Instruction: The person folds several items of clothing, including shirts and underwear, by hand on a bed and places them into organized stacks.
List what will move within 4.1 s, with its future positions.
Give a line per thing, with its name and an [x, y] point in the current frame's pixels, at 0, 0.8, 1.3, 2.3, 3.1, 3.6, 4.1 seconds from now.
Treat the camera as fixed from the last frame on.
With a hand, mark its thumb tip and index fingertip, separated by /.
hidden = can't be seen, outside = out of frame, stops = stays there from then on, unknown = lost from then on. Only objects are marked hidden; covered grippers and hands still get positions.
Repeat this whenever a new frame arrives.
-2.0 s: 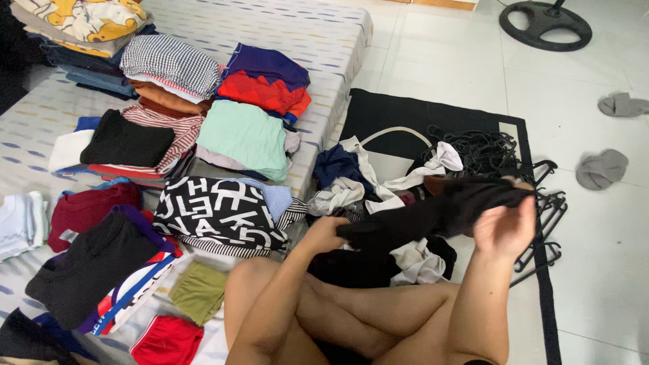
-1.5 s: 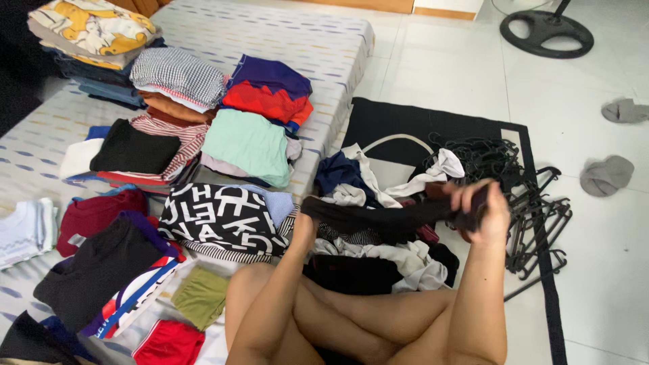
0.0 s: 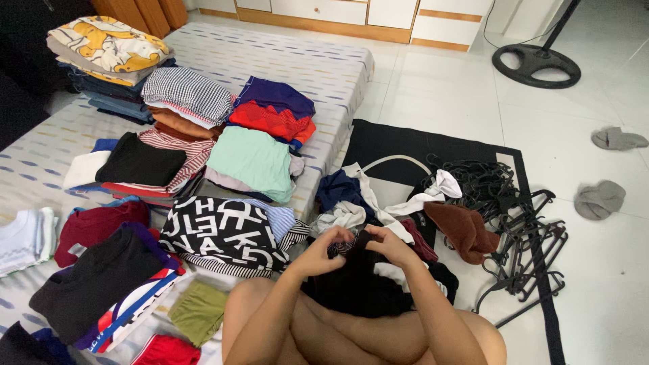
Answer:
black undershorts: [355, 264] [352, 269] [344, 278] [330, 329] outside outside [319, 364]
left hand: [344, 261]/[348, 241] [283, 226]/[287, 218] [238, 237]/[218, 231] [207, 280]/[194, 276] outside/[192, 350] [271, 319]/[268, 303] [253, 322]/[244, 309]
right hand: [363, 246]/[357, 240] [420, 265]/[419, 254] [457, 209]/[472, 216] [449, 261]/[451, 259] [420, 331]/[421, 314] [345, 344]/[331, 323] [397, 319]/[395, 302]

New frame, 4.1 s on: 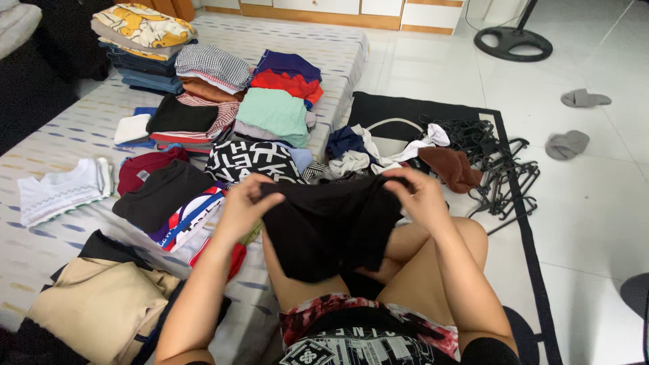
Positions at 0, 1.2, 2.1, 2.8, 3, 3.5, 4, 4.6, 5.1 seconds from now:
black undershorts: [330, 223] [328, 251] [324, 250] [327, 198] [334, 212] [342, 202] [351, 188] [419, 295] [370, 250]
left hand: [280, 196]/[272, 187] [285, 213]/[306, 209] [258, 231]/[269, 226] [256, 223]/[259, 193] [257, 215]/[252, 195] [246, 139]/[234, 129] [273, 136]/[270, 134] [309, 255]/[296, 250] [384, 215]/[371, 197]
right hand: [386, 185]/[385, 175] [362, 271]/[357, 250] [390, 258]/[375, 257] [425, 222]/[422, 218] [419, 217]/[413, 211] [444, 153]/[456, 147] [439, 138]/[437, 137] [537, 239]/[491, 224] [400, 208]/[380, 186]

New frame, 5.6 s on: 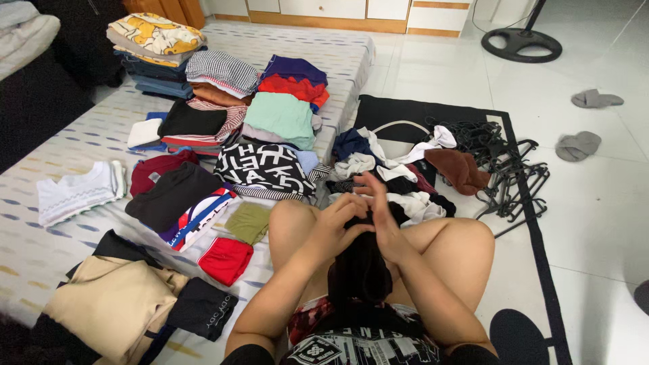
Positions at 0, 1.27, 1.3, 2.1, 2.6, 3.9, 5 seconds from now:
black undershorts: [362, 266] [349, 258] [349, 258] [342, 273] [333, 267] [343, 269] [340, 266]
left hand: [373, 229]/[360, 216] [315, 227]/[316, 220] [315, 226]/[317, 220] [349, 237]/[343, 229] [333, 225]/[329, 220] [343, 236]/[345, 229] [296, 234]/[293, 225]
right hand: [380, 209]/[366, 175] [375, 246]/[372, 233] [375, 248]/[372, 235] [348, 255]/[353, 237] [357, 297]/[352, 282] [371, 329]/[378, 316] [386, 270]/[389, 247]

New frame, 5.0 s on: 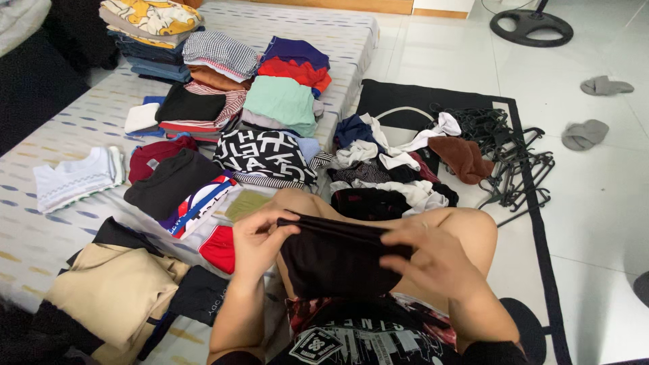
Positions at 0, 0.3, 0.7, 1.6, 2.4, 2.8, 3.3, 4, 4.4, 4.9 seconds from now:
black undershorts: [340, 259] [334, 243] [311, 179] [315, 251] [314, 251] [309, 241] [307, 241] stops
left hand: [296, 225]/[292, 217] [298, 186]/[292, 172] [277, 198]/[278, 186] [285, 250]/[275, 251] [278, 211]/[285, 212] [274, 196]/[277, 199] [275, 212]/[271, 198] [275, 218]/[269, 212] [278, 225]/[274, 217] [278, 226]/[272, 219]
right hand: [387, 263]/[390, 240] [361, 187]/[363, 174] [349, 195]/[342, 187] [344, 256]/[348, 255] [338, 205]/[333, 208] [335, 189]/[334, 186] [331, 200]/[328, 188] [332, 211]/[330, 201] [334, 215]/[339, 211] [330, 223]/[337, 217]

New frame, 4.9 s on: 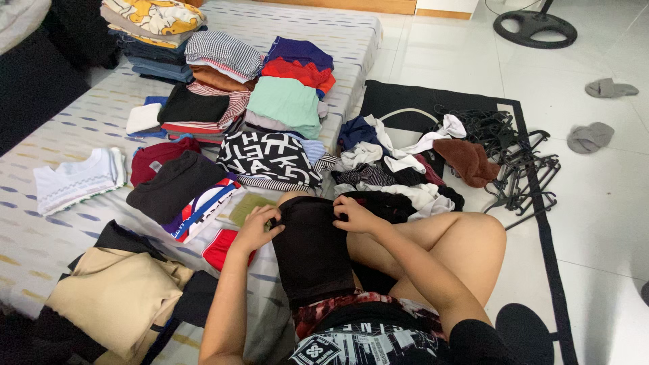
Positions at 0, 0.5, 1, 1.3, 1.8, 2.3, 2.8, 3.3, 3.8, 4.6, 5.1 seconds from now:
black undershorts: [311, 249] [312, 255] [311, 248] [314, 248] [318, 249] [328, 271] [332, 251] [329, 251] [319, 254] [315, 259] [316, 265]
left hand: [282, 229]/[276, 222] [276, 241]/[273, 232] [265, 230]/[254, 229] [272, 231]/[267, 224] [274, 247]/[274, 237] [276, 330]/[267, 312] [272, 278]/[260, 270] [268, 270]/[256, 263] [258, 267]/[249, 257] stops
right hand: [335, 226]/[342, 220] [344, 229]/[348, 221] [364, 209]/[365, 209] [363, 206]/[364, 207] [362, 201]/[368, 202] [371, 214]/[380, 206] [403, 221]/[413, 213] [401, 218]/[411, 211] [393, 225]/[403, 218] [386, 231]/[396, 224] [384, 230]/[395, 224]

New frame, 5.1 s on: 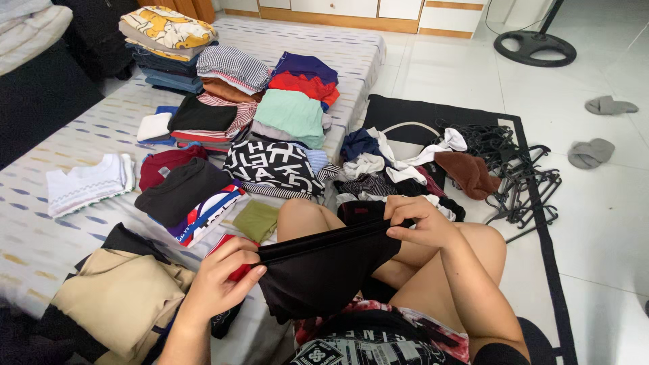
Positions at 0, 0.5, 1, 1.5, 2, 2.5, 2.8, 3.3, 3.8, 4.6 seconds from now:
black undershorts: [320, 269] [321, 266] [320, 263] [313, 221] [316, 248] [318, 255] [317, 251] [318, 253] [316, 260] [293, 184]
left hand: [263, 270]/[255, 262] [262, 272]/[253, 264] [255, 245]/[246, 239] [268, 183]/[265, 179] [283, 258]/[284, 246] [285, 291]/[285, 281] [317, 251]/[311, 235] [299, 254]/[286, 237] [294, 262]/[276, 260] [252, 171]/[249, 167]
right hand: [388, 236]/[399, 231] [391, 235]/[402, 230] [387, 218]/[395, 212] [351, 175]/[355, 171] [368, 238]/[366, 228] [374, 277]/[361, 262] [316, 253]/[312, 232] [327, 257]/[332, 233] [338, 263]/[346, 253] [323, 176]/[326, 170]

